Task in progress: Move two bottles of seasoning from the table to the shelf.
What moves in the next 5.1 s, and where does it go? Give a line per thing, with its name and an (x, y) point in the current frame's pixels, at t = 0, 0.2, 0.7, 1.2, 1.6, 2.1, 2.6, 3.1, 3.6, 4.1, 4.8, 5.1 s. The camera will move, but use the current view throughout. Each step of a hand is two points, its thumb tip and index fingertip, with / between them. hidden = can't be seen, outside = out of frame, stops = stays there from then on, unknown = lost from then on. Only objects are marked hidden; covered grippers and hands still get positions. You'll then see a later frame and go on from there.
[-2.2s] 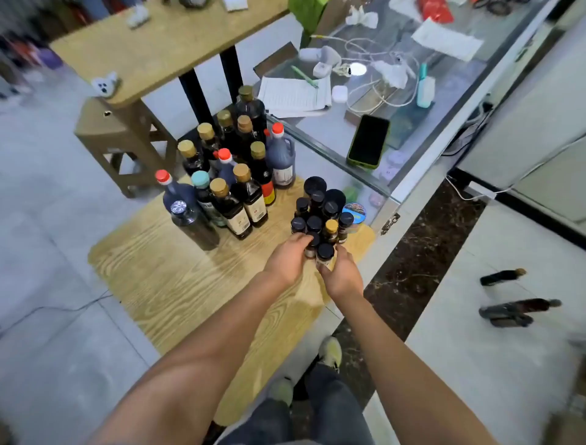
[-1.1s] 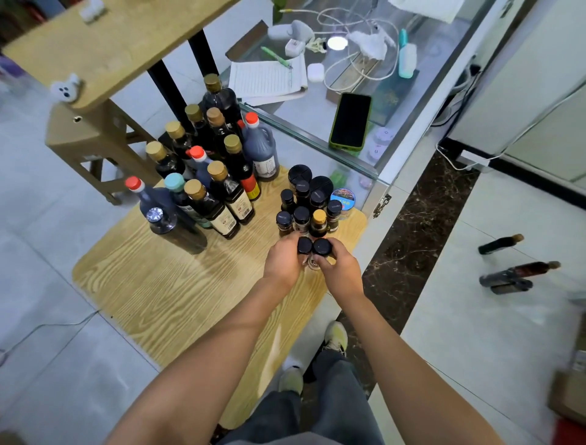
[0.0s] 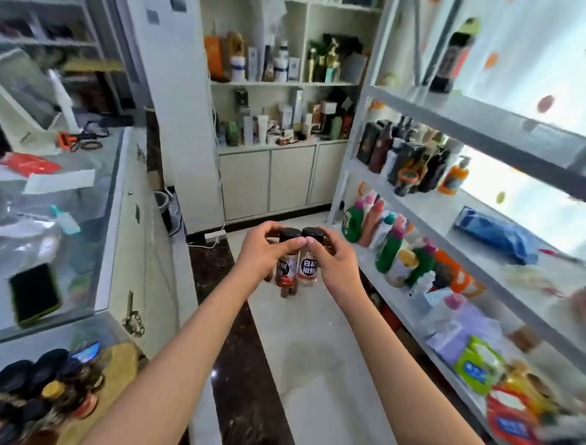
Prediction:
red spice shaker with black cap: (287, 259) (370, 234) (510, 193) (585, 142) outside outside outside outside outside outside outside outside
white pepper shaker with black cap: (309, 257) (395, 235) (542, 197) outside outside outside outside outside outside outside outside outside
left hand: (305, 242)/(291, 231) (395, 215)/(372, 209) (541, 170)/(517, 165) outside outside outside outside outside outside outside outside outside
right hand: (308, 240)/(308, 237) (391, 215)/(388, 212) (538, 178)/(542, 173) outside outside outside outside outside outside outside outside outside

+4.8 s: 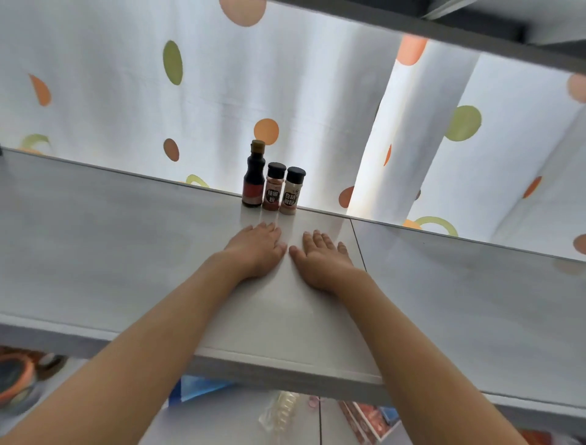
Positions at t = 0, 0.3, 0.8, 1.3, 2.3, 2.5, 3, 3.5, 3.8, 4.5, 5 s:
left hand: (283, 240)/(278, 225) (285, 290)/(273, 262) outside/(190, 437) unknown
right hand: (294, 245)/(307, 230) (307, 291)/(312, 264) outside/(256, 409) unknown

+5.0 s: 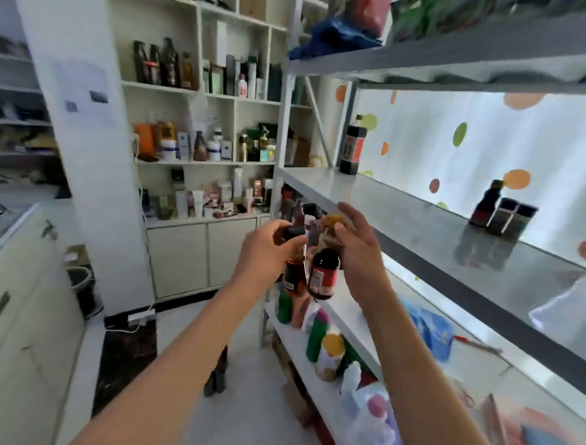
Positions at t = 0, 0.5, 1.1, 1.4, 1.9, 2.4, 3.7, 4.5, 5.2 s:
amber oil bottle with black cap: (295, 263) (430, 223) (452, 207) (457, 209) (457, 209) (464, 208) (470, 205) stops
gold-capped sauce bottle with red label: (325, 262) (450, 232) (470, 210) (471, 209) (471, 212) (476, 210) (483, 207) (481, 204) (484, 212)
left hand: (306, 236)/(298, 230) (445, 202)/(436, 196) (467, 198)/(464, 194) (459, 212)/(464, 201) (453, 230)/(456, 218) (460, 231)/(454, 222) (464, 223)/(460, 216) (462, 224)/(453, 219) (417, 237)/(417, 229)
right hand: (338, 227)/(335, 206) (465, 201)/(459, 186) (484, 194)/(494, 186) (483, 199)/(484, 195) (462, 230)/(472, 223) (462, 229)/(472, 227) (476, 224)/(484, 225) (481, 232)/(478, 237) (427, 238)/(440, 234)

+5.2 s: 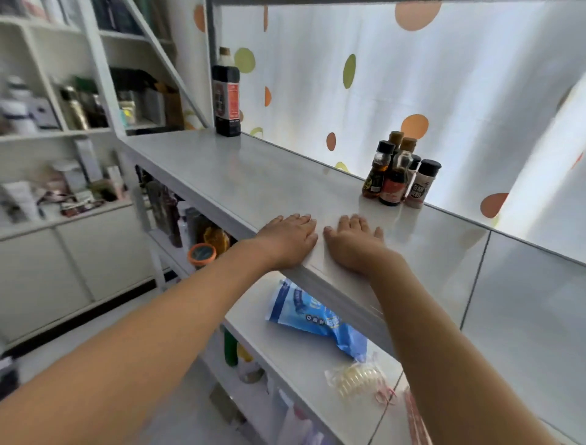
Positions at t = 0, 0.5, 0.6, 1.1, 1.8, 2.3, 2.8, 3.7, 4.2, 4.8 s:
left hand: (316, 231)/(316, 215) (71, 353)/(62, 289) outside unknown
right hand: (329, 226)/(345, 215) (106, 332)/(120, 281) outside/(17, 333) unknown

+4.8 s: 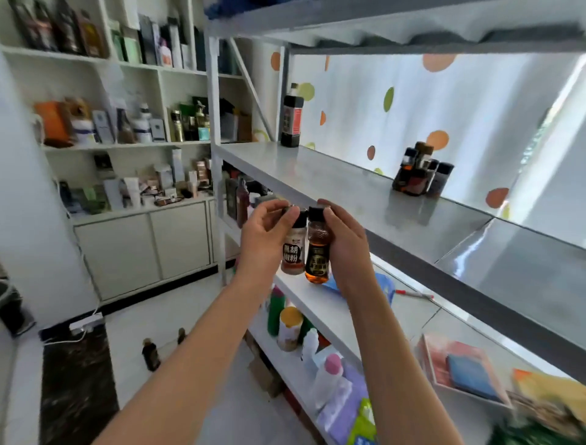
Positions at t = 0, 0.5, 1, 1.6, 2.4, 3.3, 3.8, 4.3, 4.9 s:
black pepper shaker with black cap: (294, 244) (370, 192) (385, 153) (391, 160) (392, 171) (391, 168) (387, 165) (382, 161) hidden
amber oil bottle with black cap: (318, 248) (388, 200) (414, 168) (424, 169) (427, 175) (429, 175) (426, 177) (426, 177) hidden
left hand: (296, 210)/(290, 206) (373, 165)/(371, 166) (400, 141)/(400, 134) (397, 147)/(394, 146) (399, 174)/(402, 156) (396, 175)/(399, 156) (393, 163)/(401, 143) (320, 176)/(319, 148) (63, 291)/(36, 246)
right hand: (325, 213)/(316, 205) (398, 171)/(392, 166) (426, 141)/(418, 144) (436, 149)/(430, 150) (439, 154)/(442, 154) (432, 164)/(442, 156) (437, 147)/(447, 143) (345, 165)/(346, 145) (107, 268)/(93, 236)

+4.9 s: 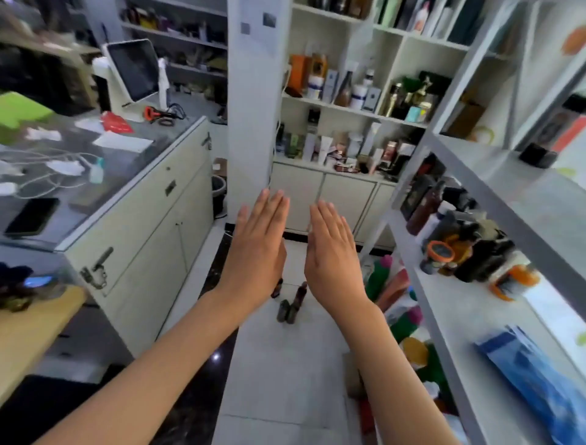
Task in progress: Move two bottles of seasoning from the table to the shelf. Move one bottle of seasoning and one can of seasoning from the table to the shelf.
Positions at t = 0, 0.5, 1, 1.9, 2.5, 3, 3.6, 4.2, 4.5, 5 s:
small dark bottle with white label: hidden outside outside outside outside outside (138, 261) (466, 281) outside outside
amber oil bottle with black cap: hidden hidden outside outside outside outside (150, 263) (503, 303) outside outside
left hand: (278, 238)/(280, 194) outside outside outside outside outside (151, 235)/(150, 219) (516, 262)/(506, 238) outside outside
right hand: (314, 235)/(316, 201) outside outside outside outside outside (161, 240)/(172, 226) (519, 268)/(539, 260) outside outside

